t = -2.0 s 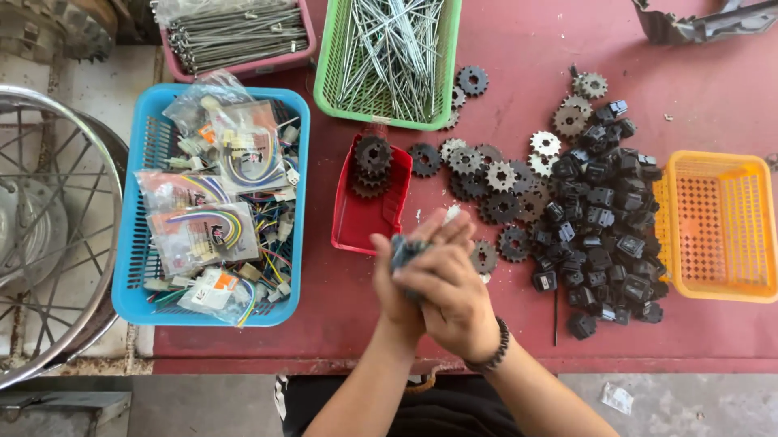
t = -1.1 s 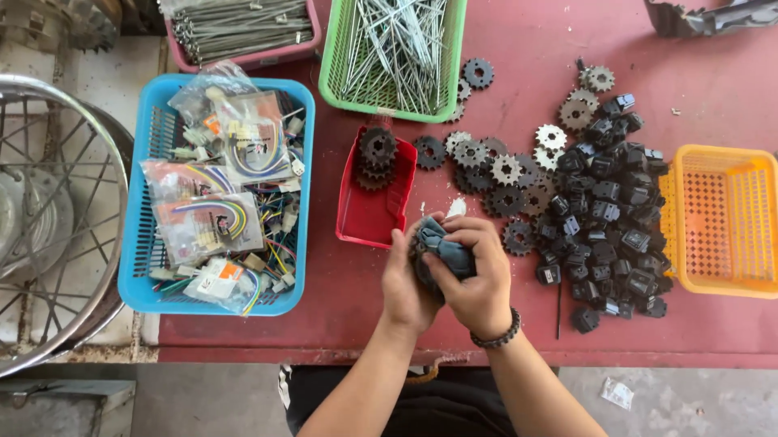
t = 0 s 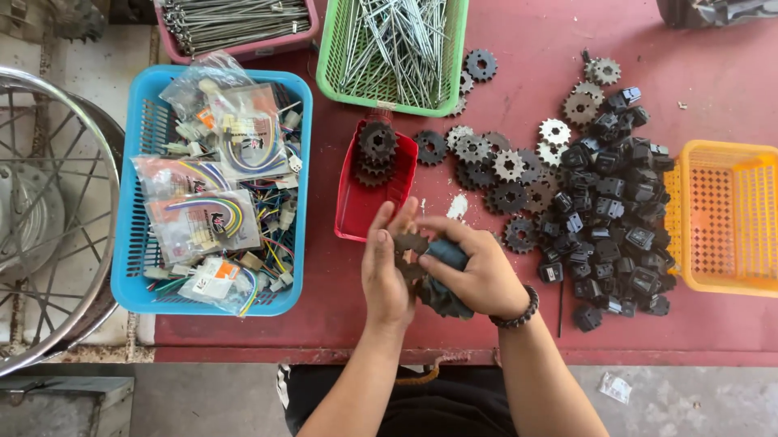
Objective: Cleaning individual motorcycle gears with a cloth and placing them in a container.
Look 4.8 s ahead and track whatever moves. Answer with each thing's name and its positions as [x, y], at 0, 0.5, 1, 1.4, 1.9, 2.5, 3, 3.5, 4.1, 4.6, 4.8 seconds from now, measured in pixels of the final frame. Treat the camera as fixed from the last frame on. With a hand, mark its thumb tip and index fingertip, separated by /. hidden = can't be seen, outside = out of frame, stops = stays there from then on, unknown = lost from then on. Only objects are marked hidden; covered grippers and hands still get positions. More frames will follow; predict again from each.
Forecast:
blue-grey cloth: [444, 274] [445, 220] [466, 175] [461, 244] [446, 216] [464, 234] [463, 238] [451, 273] [464, 203] [489, 245] [468, 228]
brown metal gear: [410, 255] [378, 189] stops
brownish steel gear: [508, 164] [508, 164] [454, 191] [410, 212] [431, 235] [445, 243] [428, 257] [421, 261] [365, 202] stops
black metal gear: [475, 174] [475, 174] [475, 174] [475, 174] [475, 174] [475, 174] [475, 174] [475, 174] [467, 175] [444, 199] [451, 217]
left hand: [382, 234]/[388, 204] [388, 232]/[371, 205] [434, 212]/[428, 191] [392, 204]/[409, 177] [416, 217]/[440, 184] [397, 231]/[419, 188] [404, 249]/[436, 203] [403, 238]/[383, 204] [436, 234]/[429, 207] [396, 192]/[425, 172] [440, 196]/[447, 183]
right hand: [425, 262]/[414, 224] [432, 199]/[448, 198] [456, 162]/[477, 125] [443, 227]/[441, 210] [452, 213]/[450, 197] [453, 232]/[462, 220] [453, 234]/[456, 218] [426, 263]/[419, 240] [462, 198]/[481, 155] [475, 214]/[484, 211] [464, 198]/[462, 194]

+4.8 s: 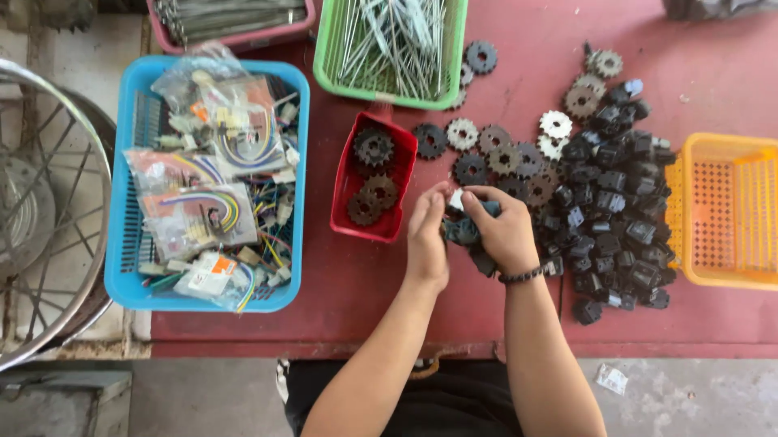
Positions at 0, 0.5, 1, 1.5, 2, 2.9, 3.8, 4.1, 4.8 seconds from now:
blue-grey cloth: [468, 228] [495, 218] [432, 234] [438, 236] [430, 243] [440, 225] [425, 257] [425, 232] [450, 239]
black metal gear: [451, 218] [437, 223] [422, 249] hidden hidden [435, 267] hidden hidden [362, 213]
black metal gear: [469, 170] [469, 170] [469, 170] [469, 170] [469, 170] [469, 170] [469, 170] [469, 170] [452, 211]
left hand: [440, 196]/[447, 182] [416, 197]/[445, 171] [380, 211]/[429, 182] [403, 212]/[436, 193] [387, 210]/[435, 177] [397, 235]/[439, 201] [387, 215]/[353, 183] [388, 218]/[370, 189] [431, 213]/[431, 200]
right hand: [464, 198]/[462, 193] [539, 192]/[522, 186] [422, 230]/[420, 224] [443, 217]/[444, 213] [449, 253]/[421, 241] [447, 230]/[450, 211] [413, 243]/[403, 219] [426, 203]/[437, 211] [449, 223]/[454, 211]

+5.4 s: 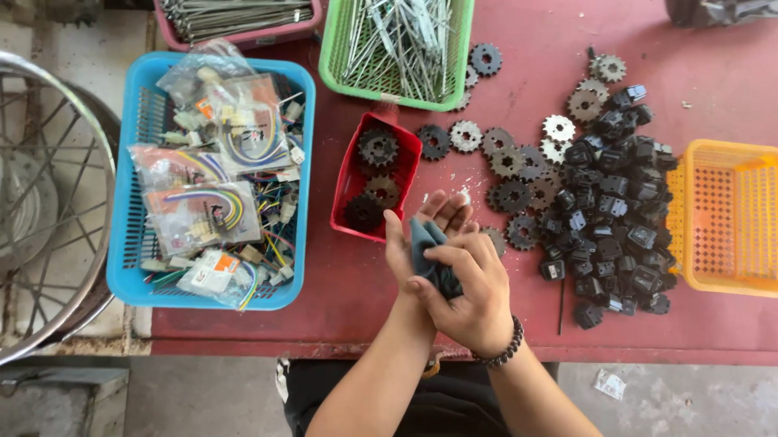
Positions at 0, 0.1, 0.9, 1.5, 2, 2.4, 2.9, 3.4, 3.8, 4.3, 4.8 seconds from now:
blue-grey cloth: [430, 252] [425, 251] [469, 226] [461, 233] [451, 247] [447, 275] [433, 268] [430, 224] [475, 194] [511, 220] [470, 201]
black metal gear: [450, 226] [450, 230] [449, 258] [440, 258] [433, 258] [419, 245] [395, 241] [365, 185] stops
black metal gear: [513, 195] [513, 195] [513, 195] [513, 195] [513, 195] [513, 195] [513, 195] [513, 195] [479, 200] [446, 205] [451, 226]
left hand: [389, 214]/[441, 194] [388, 221]/[442, 203] [429, 236]/[450, 204] [438, 217]/[472, 209] [406, 212]/[438, 195] [399, 207]/[429, 179] [402, 229]/[388, 208] [407, 224]/[394, 202] [500, 214]/[491, 196] [407, 187]/[434, 173] [437, 208]/[462, 187]
right hand: [411, 275]/[423, 251] [418, 263]/[420, 259] [459, 217]/[466, 206] [448, 241]/[453, 237] [442, 249]/[446, 241] [427, 290]/[439, 258] [420, 259]/[412, 222] [437, 211]/[443, 210] [478, 214]/[504, 180] [502, 212]/[517, 198] [456, 197]/[467, 191]

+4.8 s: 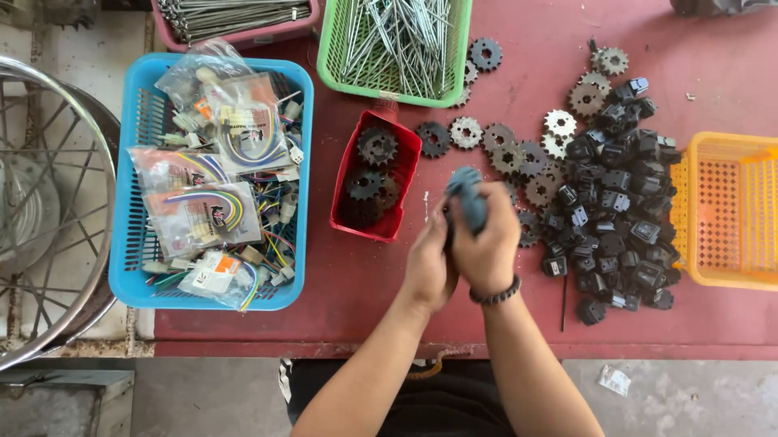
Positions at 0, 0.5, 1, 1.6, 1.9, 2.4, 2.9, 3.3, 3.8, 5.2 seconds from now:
blue-grey cloth: [467, 202] [480, 194] [451, 223] [441, 226] [418, 235] [410, 239] [469, 251] [407, 256] [496, 285] [422, 257]
black metal gear: [449, 227] [459, 232] [446, 245] [431, 260] [428, 258] [423, 254] [418, 250] [386, 213] [363, 191] [363, 191]
left hand: [434, 209]/[459, 188] [441, 222]/[467, 194] [421, 205]/[429, 184] [409, 235]/[441, 210] [375, 228]/[414, 203] [360, 222]/[409, 184] [362, 235]/[405, 199] [349, 257]/[330, 217] [432, 226]/[440, 207] [456, 222]/[492, 207]
right hand: [453, 198]/[464, 192] [471, 201]/[476, 196] [436, 243]/[442, 230] [441, 235]/[438, 224] [426, 271]/[418, 235] [417, 270]/[414, 250] [464, 249]/[464, 241] [393, 217]/[394, 194] [483, 269]/[494, 227] [416, 270]/[432, 234]

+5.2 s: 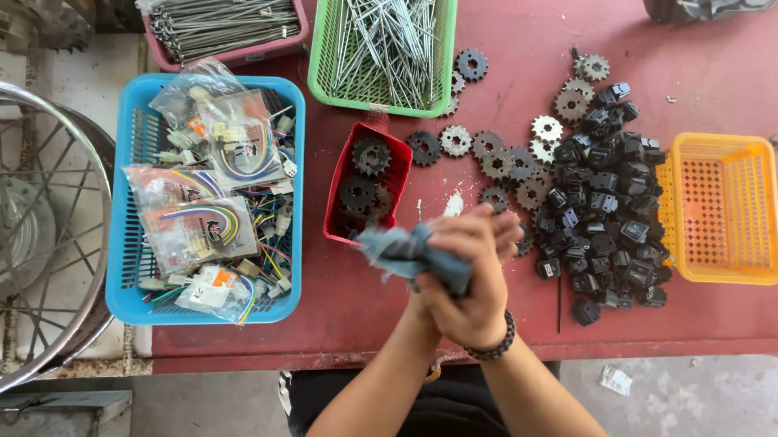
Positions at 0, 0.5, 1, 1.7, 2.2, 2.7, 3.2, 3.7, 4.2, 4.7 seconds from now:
blue-grey cloth: [416, 255] [450, 246] [470, 256] [435, 238] [406, 258] [408, 245] [499, 227] [490, 228] [474, 218] [429, 243]
grey-brown metal gear: hidden [433, 256] [456, 252] [428, 270] [401, 254] [379, 241] [357, 173] stops
dark metal gear: [521, 238] [521, 238] [521, 238] [521, 238] [521, 238] [521, 238] [495, 238] [471, 237] [449, 237] [429, 260]
left hand: [450, 221]/[485, 206] [406, 233]/[441, 205] [426, 223]/[436, 197] [383, 233]/[450, 200] [379, 237]/[382, 199] [342, 229]/[322, 204] [451, 227]/[449, 211] [478, 234]/[472, 223] [404, 214]/[448, 199] [379, 232]/[430, 207]
right hand: [410, 268]/[425, 232] [457, 250]/[456, 239] [499, 233]/[486, 226] [433, 238]/[440, 230] [397, 259]/[410, 243] [392, 235]/[390, 218] [488, 232]/[510, 216] [512, 238]/[506, 220] [483, 216]/[503, 191] [426, 258]/[429, 252]

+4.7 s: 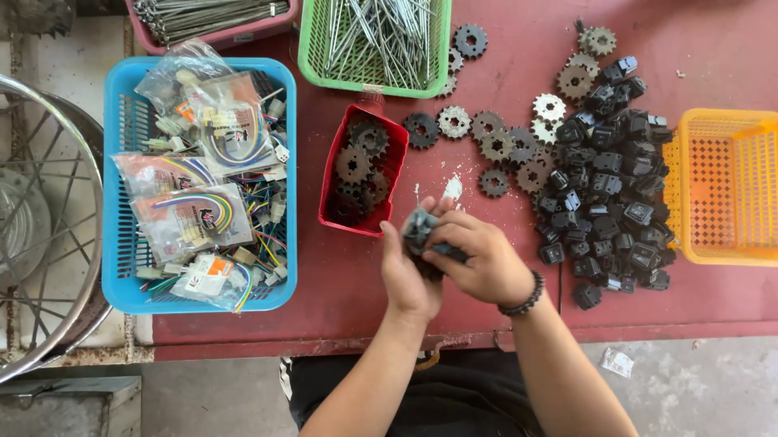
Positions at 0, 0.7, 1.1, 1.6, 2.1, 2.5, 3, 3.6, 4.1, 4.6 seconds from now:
blue-grey cloth: [428, 237] [486, 224] [422, 245] [423, 249] [442, 256] [476, 233] [436, 233] [401, 264] [405, 233] [469, 216]
dark metal gear: [425, 257] [425, 233] [398, 243] [407, 248] [408, 245] [423, 232] [424, 262] [373, 242] [348, 174] [348, 174]
left hand: [377, 225]/[430, 199] [403, 202]/[408, 182] [346, 211]/[419, 176] [387, 213]/[429, 181] [365, 216]/[411, 181] [406, 212]/[413, 192] [372, 221]/[432, 183] [336, 216]/[369, 194] [372, 220]/[362, 192] [444, 213]/[440, 200]
right hand: [424, 252]/[428, 246] [480, 219]/[482, 213] [415, 265]/[417, 245] [413, 269]/[412, 260] [415, 265]/[423, 231] [489, 205]/[493, 195] [412, 253]/[415, 240] [389, 267]/[376, 239] [390, 198]/[395, 203] [460, 209]/[479, 190]

